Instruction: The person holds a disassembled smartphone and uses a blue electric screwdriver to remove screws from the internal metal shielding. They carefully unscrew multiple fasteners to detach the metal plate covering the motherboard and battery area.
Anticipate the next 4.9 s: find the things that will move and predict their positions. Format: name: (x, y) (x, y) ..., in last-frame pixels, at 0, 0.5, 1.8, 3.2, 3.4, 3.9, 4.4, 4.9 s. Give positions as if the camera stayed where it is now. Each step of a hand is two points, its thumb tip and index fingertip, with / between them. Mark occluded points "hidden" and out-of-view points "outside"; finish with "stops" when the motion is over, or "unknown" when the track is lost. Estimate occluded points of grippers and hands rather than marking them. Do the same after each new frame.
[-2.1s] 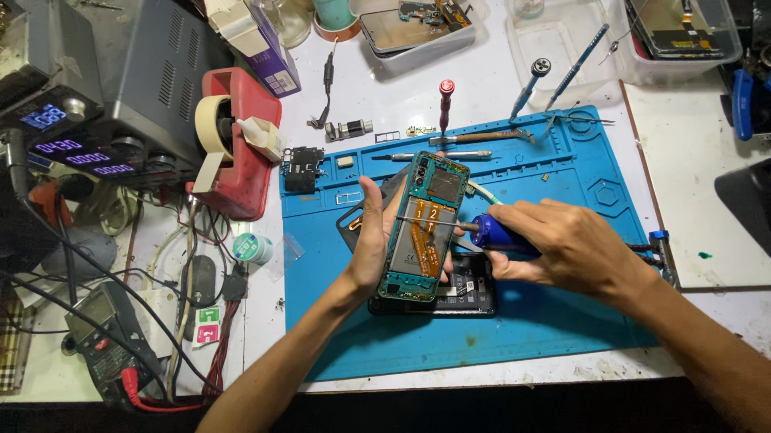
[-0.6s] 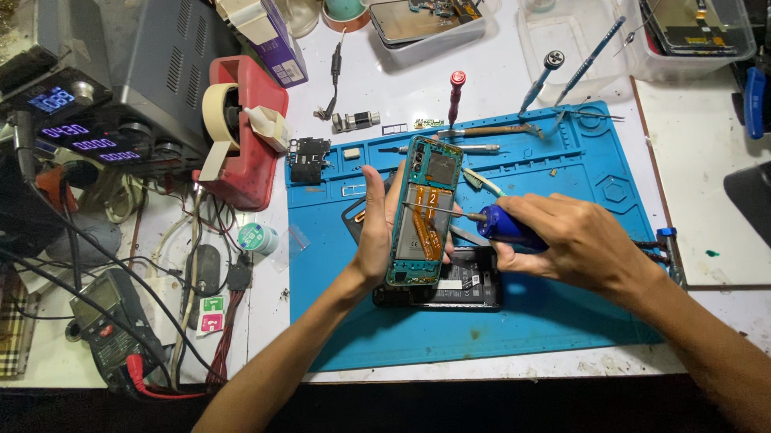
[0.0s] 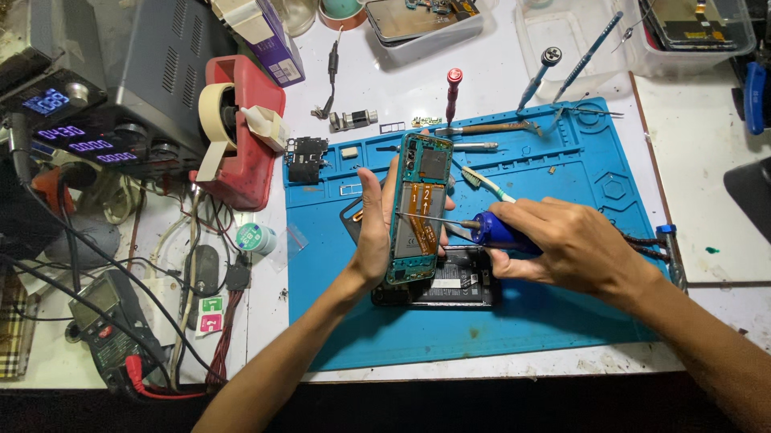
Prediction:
left hand: (362, 177)/(429, 150) (360, 178)/(424, 144) (357, 175)/(424, 150) (357, 171)/(446, 159) (358, 169)/(445, 159) (353, 182)/(421, 147) (356, 193)/(400, 143) (353, 191)/(387, 139)
right hand: (492, 268)/(494, 215) (491, 265)/(495, 214) (483, 271)/(488, 229) (480, 265)/(485, 226) (486, 250)/(493, 212) (486, 273)/(490, 217) stops

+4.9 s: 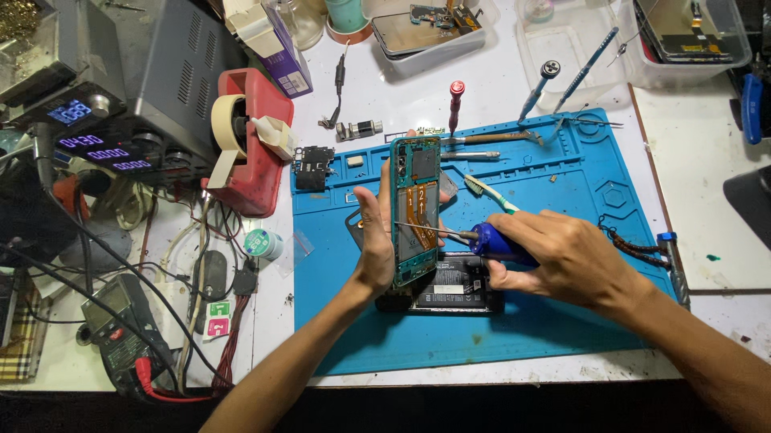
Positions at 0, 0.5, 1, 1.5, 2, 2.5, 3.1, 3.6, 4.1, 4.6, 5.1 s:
teal disassembled smartphone: (417, 213) (418, 212) (441, 235) (488, 272) (499, 297) (534, 294) (508, 266) (501, 230) (441, 186) (439, 193) (442, 198)
blue electric screwdriver: (504, 244) (507, 241) (526, 252) (545, 265) (541, 274) (579, 266) (565, 254) (569, 229) (551, 202) (525, 225) (526, 233)
left hand: (359, 197)/(391, 148) (360, 197)/(401, 148) (447, 255)/(439, 171) (457, 246)/(440, 173) (428, 243)/(442, 238) (301, 280)/(291, 295) outside (465, 170)/(528, 199) (411, 154)/(470, 172) (416, 168)/(465, 179) (417, 171)/(465, 177)
right hand: (488, 279)/(490, 225) (490, 273)/(493, 220) (513, 246)/(480, 244) (537, 259)/(493, 275) (517, 313)/(504, 299) (570, 309)/(545, 286) (547, 277)/(513, 266) (532, 247)/(525, 236) (527, 212)/(524, 204) (513, 247)/(509, 213) (511, 268)/(507, 218)

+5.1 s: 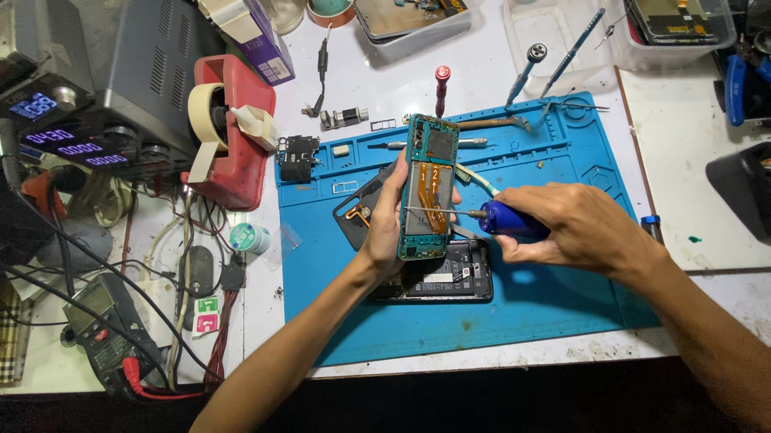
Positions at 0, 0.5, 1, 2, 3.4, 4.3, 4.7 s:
left hand: (402, 162)/(451, 167) (400, 162)/(462, 179) (402, 162)/(449, 159) (389, 163)/(431, 141) (393, 161)/(455, 173) stops
right hand: (497, 257)/(494, 207) (495, 257)/(494, 210) (499, 243)/(500, 202) (496, 240)/(497, 204) (492, 268)/(488, 216) stops

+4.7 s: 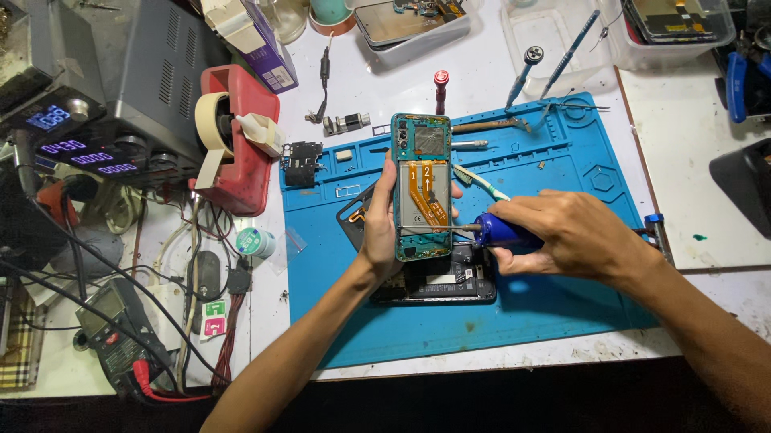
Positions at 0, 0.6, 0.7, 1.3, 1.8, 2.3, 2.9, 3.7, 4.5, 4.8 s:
teal disassembled smartphone: (422, 188) (414, 184) (404, 180) (371, 177) (360, 178) (358, 179) (356, 179) (356, 180) (366, 185) (373, 187)
blue electric screwdriver: (507, 233) (504, 231) (498, 236) (460, 281) stops
left hand: (388, 163)/(452, 172) (380, 166)/(440, 165) (371, 167)/(434, 168) (336, 191)/(380, 151) (326, 189)/(373, 151) (323, 189)/(377, 153) (322, 190)/(372, 152) (322, 190)/(372, 153) (330, 195)/(385, 164) (340, 200)/(387, 162)
right hand: (493, 267)/(490, 219) (489, 267)/(491, 219) (482, 275)/(481, 225) (443, 293)/(453, 298) (447, 290)/(454, 296) (447, 299)/(447, 298) (448, 298)/(444, 296) (450, 298)/(455, 300) (446, 300)/(455, 301) (447, 299)/(449, 295)

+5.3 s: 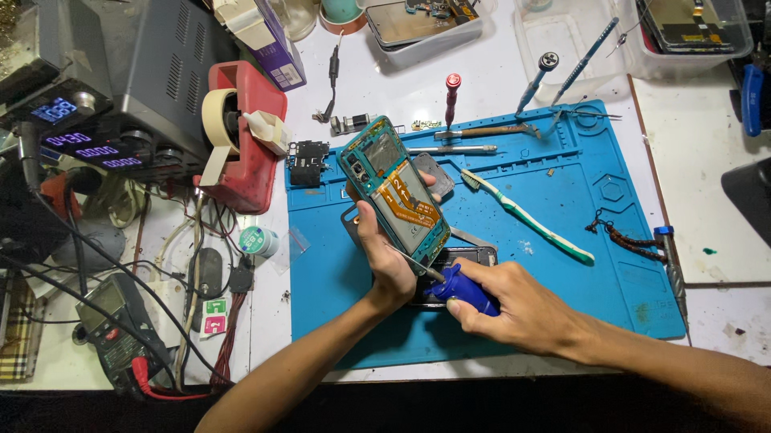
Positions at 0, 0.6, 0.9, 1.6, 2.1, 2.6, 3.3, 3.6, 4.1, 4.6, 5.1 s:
teal disassembled smartphone: (394, 195) (455, 213) (480, 247) (497, 273) (520, 279) (571, 240) (479, 213) (438, 182) stops
blue electric screwdriver: (464, 290) (536, 251) (540, 249) (543, 257) (561, 262) (626, 225) (544, 223) (529, 218) (513, 232) (511, 239) (508, 239)
left hand: (358, 206)/(418, 178) (454, 222)/(445, 156) (460, 215)/(457, 149) (387, 145)/(399, 157) (432, 219)/(430, 220) (391, 190)/(382, 193) (443, 184)/(515, 213) (408, 164)/(467, 178) (406, 168)/(463, 173) stops
right hand: (448, 308)/(450, 304) (521, 234)/(494, 230) (518, 221)/(485, 238) (516, 246)/(493, 263) (530, 260)/(500, 263) (596, 218)/(567, 227) (530, 213)/(497, 205) (514, 239)/(505, 203) (497, 268)/(499, 215) (494, 271)/(495, 225) (493, 272)/(491, 221)

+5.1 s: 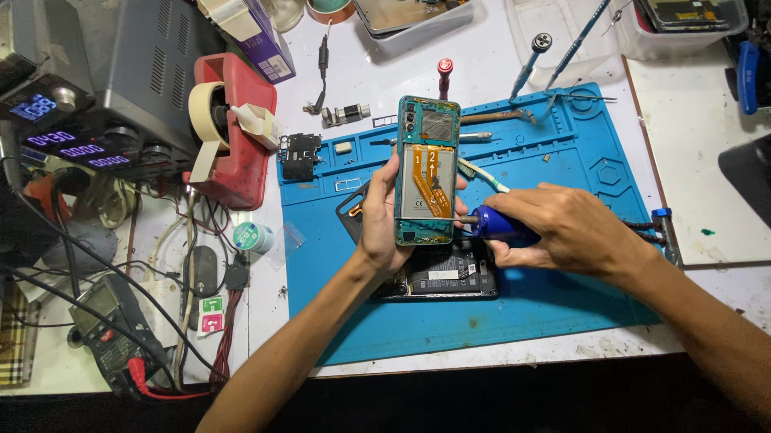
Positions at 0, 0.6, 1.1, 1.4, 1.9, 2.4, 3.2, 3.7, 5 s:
teal disassembled smartphone: (428, 172) (427, 174) (429, 175) (424, 172) (424, 175) (418, 169) (403, 162) stops
left hand: (395, 157)/(454, 159) (395, 159)/(454, 158) (396, 160)/(457, 162) (391, 158)/(455, 162) (391, 161)/(454, 164) (383, 156)/(451, 160) (367, 152)/(437, 143) (361, 153)/(429, 140) (366, 157)/(435, 145)
right hand: (491, 260)/(487, 209) (490, 262)/(489, 219) (492, 264)/(488, 220) (489, 261)/(489, 214) (488, 267)/(491, 225) (490, 250)/(494, 217) (492, 264)/(491, 209) (490, 267)/(490, 208) (494, 269)/(494, 214)

